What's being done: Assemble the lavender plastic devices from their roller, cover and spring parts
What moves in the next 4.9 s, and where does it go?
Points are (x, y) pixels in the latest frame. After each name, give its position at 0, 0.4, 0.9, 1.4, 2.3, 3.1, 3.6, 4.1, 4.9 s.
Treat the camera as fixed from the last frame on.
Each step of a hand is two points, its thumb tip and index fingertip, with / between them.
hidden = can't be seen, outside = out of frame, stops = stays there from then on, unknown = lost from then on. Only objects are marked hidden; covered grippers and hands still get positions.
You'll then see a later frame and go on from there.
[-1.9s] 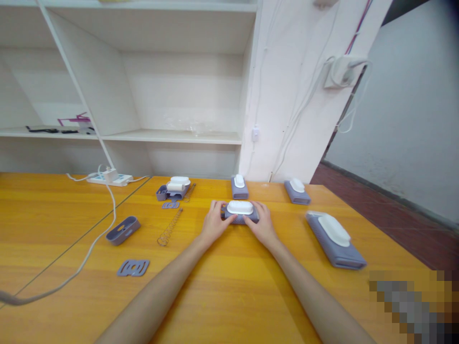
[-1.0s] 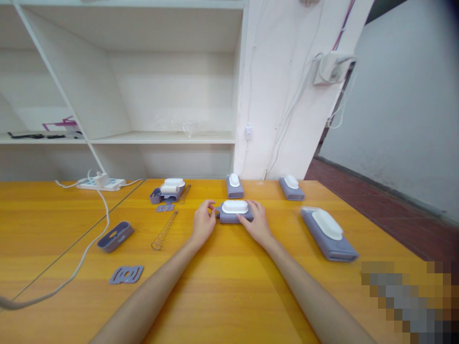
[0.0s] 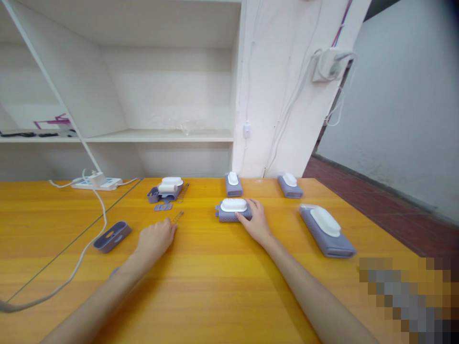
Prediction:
metal coil spring: (172, 224) (223, 225) (242, 222) (243, 221) (250, 211) (250, 211) (252, 216) (257, 219) (256, 218)
lavender slotted flat plate: (114, 272) (114, 272) (114, 272) (125, 269) (231, 234) (232, 232) (231, 232) (233, 232) (228, 225)
left hand: (176, 225)/(167, 229) (219, 232)/(212, 233) (213, 244)/(212, 236) (162, 266)/(151, 269) (235, 242)/(229, 239) (231, 232)/(227, 226) (233, 232)/(234, 223) (232, 232)/(231, 221) (227, 224)/(226, 225)
right hand: (241, 212)/(244, 200) (230, 231)/(227, 225) (242, 214)/(239, 220) (241, 213)/(242, 223) (251, 208)/(246, 215) (247, 209)/(245, 216) (234, 216)/(235, 220) stops

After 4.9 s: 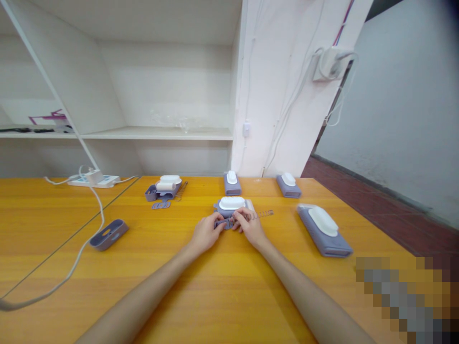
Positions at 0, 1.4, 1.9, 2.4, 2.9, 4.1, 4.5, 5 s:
metal coil spring: (255, 217) (254, 217) (250, 217) (252, 213) (251, 212) (247, 222) (244, 224) (248, 218)
left hand: (225, 223)/(224, 223) (228, 219)/(227, 216) (226, 217)/(224, 211) (227, 219)/(228, 216) (231, 224)/(231, 224) (226, 218)/(226, 214) stops
right hand: (235, 213)/(234, 218) (234, 212)/(234, 215) (232, 215)/(234, 212) (232, 212)/(234, 214) (230, 214)/(233, 217) (227, 222)/(232, 219) stops

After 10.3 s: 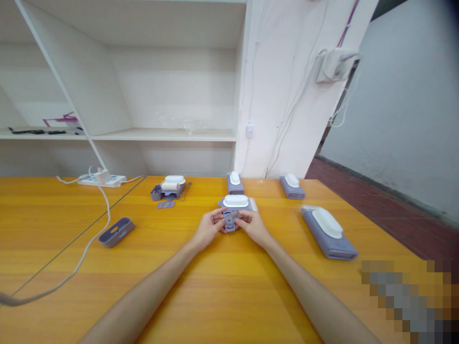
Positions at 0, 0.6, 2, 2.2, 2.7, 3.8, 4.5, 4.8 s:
metal coil spring: (229, 214) (223, 214) (236, 218) (239, 219) (237, 210) (250, 213) (243, 210) (242, 211)
lavender slotted flat plate: (229, 222) (230, 222) (229, 224) (229, 224) (228, 222) (227, 218) (223, 214) (230, 211)
left hand: (230, 220)/(228, 208) (230, 220)/(229, 209) (230, 221)/(231, 212) (230, 221)/(231, 212) (229, 218)/(228, 211) (237, 228)/(228, 209) (229, 220)/(223, 205) (229, 222)/(226, 206)
right hand: (234, 220)/(231, 216) (233, 220)/(230, 216) (233, 221)/(231, 218) (232, 221)/(231, 218) (230, 226)/(228, 216) (231, 219)/(231, 221) (248, 213)/(241, 202) (246, 213)/(241, 205)

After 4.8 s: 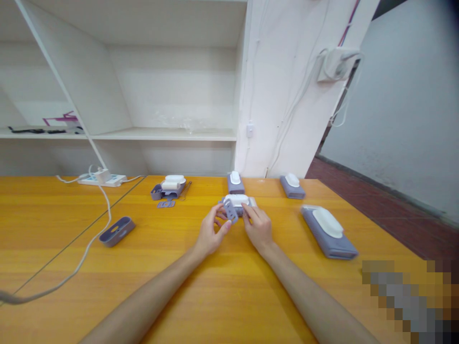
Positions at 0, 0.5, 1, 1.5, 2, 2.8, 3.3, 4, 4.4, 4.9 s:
metal coil spring: (242, 211) (244, 210) (241, 214) (240, 214) (242, 214) (266, 210) (268, 210) (258, 210) (253, 212) (239, 211)
lavender slotted flat plate: (230, 211) (233, 203) (229, 207) (227, 208) (230, 205) (281, 204) (284, 205) (266, 199) (260, 200) (239, 198)
lavender oval end cover: (118, 231) (118, 231) (125, 225) (150, 228) (225, 240) (241, 230) (237, 225) stops
left hand: (229, 222)/(226, 206) (202, 212)/(200, 204) (137, 223)/(123, 220) (159, 231)/(153, 227) (231, 248)/(236, 229) (242, 237)/(240, 225) (235, 231)/(234, 217) (240, 237)/(241, 223) stops
right hand: (246, 213)/(241, 205) (243, 214)/(242, 206) (241, 216)/(238, 210) (240, 217)/(237, 213) (242, 215)/(239, 211) (257, 207)/(251, 211) (257, 206)/(255, 212) (247, 211)/(248, 220) (244, 213)/(244, 217) (239, 219)/(240, 220)

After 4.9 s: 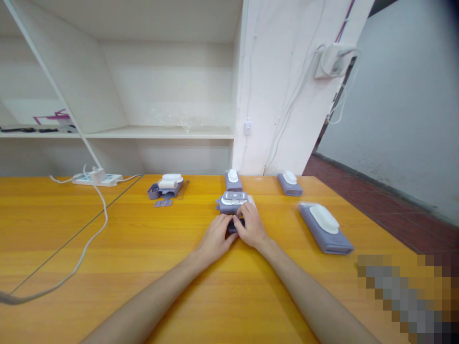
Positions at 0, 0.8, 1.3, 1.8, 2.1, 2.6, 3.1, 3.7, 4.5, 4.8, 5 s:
metal coil spring: (236, 209) (240, 211) (242, 207) (239, 210) (240, 210) (238, 211) (239, 209) (235, 203) (196, 202) (201, 205) (203, 204)
lavender slotted flat plate: (236, 196) (244, 199) (246, 193) (242, 197) (243, 198) (240, 198) (243, 197) (247, 191) (212, 200) (215, 205) (216, 203)
lavender oval end cover: (234, 226) (236, 221) (235, 222) (236, 222) (236, 222) (236, 222) (235, 223) (219, 216) (178, 207) (181, 209) (185, 210)
left hand: (237, 233)/(238, 221) (234, 229)/(235, 216) (234, 229)/(235, 216) (234, 229)/(235, 216) (233, 229)/(235, 216) (234, 229)/(235, 216) (236, 231)/(234, 216) (216, 207)/(217, 203) (182, 195)/(181, 199) (187, 196)/(186, 201) (193, 197)/(191, 203)
right hand: (236, 217)/(237, 218) (240, 214)/(236, 210) (240, 214)/(236, 208) (237, 215)/(236, 212) (238, 215)/(235, 212) (237, 217)/(235, 215) (237, 217)/(235, 215) (235, 217)/(235, 211) (249, 205)/(251, 196) stops

